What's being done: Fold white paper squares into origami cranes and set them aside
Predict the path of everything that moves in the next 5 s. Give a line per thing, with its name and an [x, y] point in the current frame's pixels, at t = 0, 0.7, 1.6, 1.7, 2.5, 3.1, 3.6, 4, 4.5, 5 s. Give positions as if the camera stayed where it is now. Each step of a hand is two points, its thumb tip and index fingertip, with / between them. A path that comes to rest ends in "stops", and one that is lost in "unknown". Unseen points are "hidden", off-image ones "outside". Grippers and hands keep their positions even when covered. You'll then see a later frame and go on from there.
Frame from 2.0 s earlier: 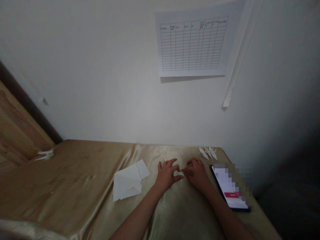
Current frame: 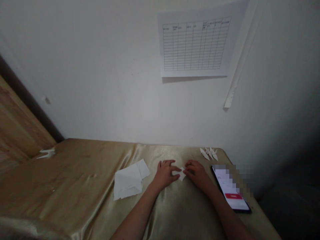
right hand: [185, 172]/[184, 173] [187, 177]/[184, 177] [186, 176]/[183, 177] [186, 175]/[183, 176] [183, 179]/[183, 175] [186, 174]/[183, 168] [184, 170]/[182, 169] [184, 171]/[182, 169] [186, 171]/[183, 168] [187, 174]/[183, 168]

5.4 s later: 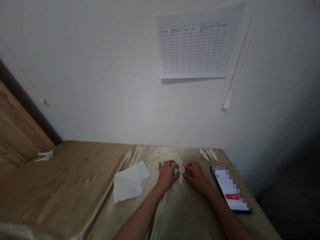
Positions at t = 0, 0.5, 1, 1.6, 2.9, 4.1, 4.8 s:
left hand: [179, 174]/[179, 169] [183, 184]/[179, 169] [182, 185]/[180, 170] [180, 171]/[178, 172] [178, 167]/[181, 167] [178, 168]/[181, 168] unknown
right hand: [184, 174]/[183, 171] [184, 174]/[183, 172] [185, 173]/[184, 173] [184, 171]/[183, 172] [184, 171]/[184, 171] [184, 172]/[183, 172] [187, 168]/[186, 168]

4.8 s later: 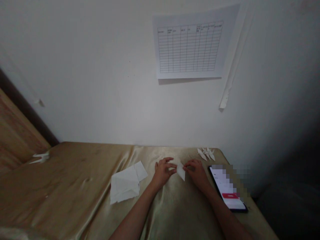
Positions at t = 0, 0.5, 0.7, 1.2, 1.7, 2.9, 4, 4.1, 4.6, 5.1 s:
right hand: [184, 168]/[184, 168] [183, 170]/[182, 171] [182, 173]/[182, 174] [182, 174]/[182, 175] [182, 174]/[181, 174] [180, 171]/[180, 169] [183, 167]/[182, 168] [183, 167]/[183, 168] [184, 172]/[183, 173] [184, 172]/[183, 171]

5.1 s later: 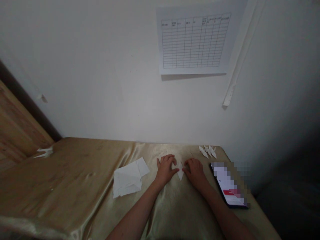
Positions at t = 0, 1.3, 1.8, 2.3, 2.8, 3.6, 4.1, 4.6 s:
left hand: [177, 170]/[177, 166] [178, 173]/[180, 165] [178, 172]/[179, 163] [178, 171]/[179, 167] [181, 179]/[179, 166] [177, 170]/[178, 166] [179, 175]/[178, 166] [182, 183]/[178, 166]
right hand: [185, 168]/[184, 167] [184, 169]/[180, 165] [185, 168]/[182, 164] [184, 170]/[181, 167] [183, 176]/[181, 167] [185, 170]/[181, 167] [184, 173]/[181, 165] [184, 179]/[182, 165]

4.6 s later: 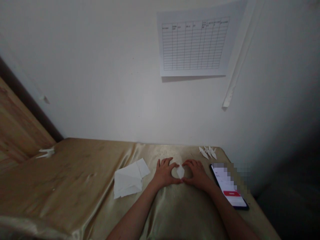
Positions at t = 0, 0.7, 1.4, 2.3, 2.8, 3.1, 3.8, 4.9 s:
small partly folded white origami paper: [181, 171] [181, 171] [180, 172] [180, 170] [180, 170] [181, 172] [181, 164] [180, 170]
left hand: [182, 184]/[179, 166] [181, 177]/[179, 172] [180, 178]/[180, 169] [181, 177]/[177, 162] [181, 177]/[180, 162] [178, 171]/[179, 163] [175, 166]/[176, 163] [178, 170]/[177, 164]
right hand: [185, 180]/[183, 166] [185, 172]/[182, 171] [185, 171]/[181, 167] [184, 170]/[180, 162] [184, 169]/[183, 166] [184, 169]/[182, 167] [187, 166]/[187, 167] [184, 171]/[181, 169]

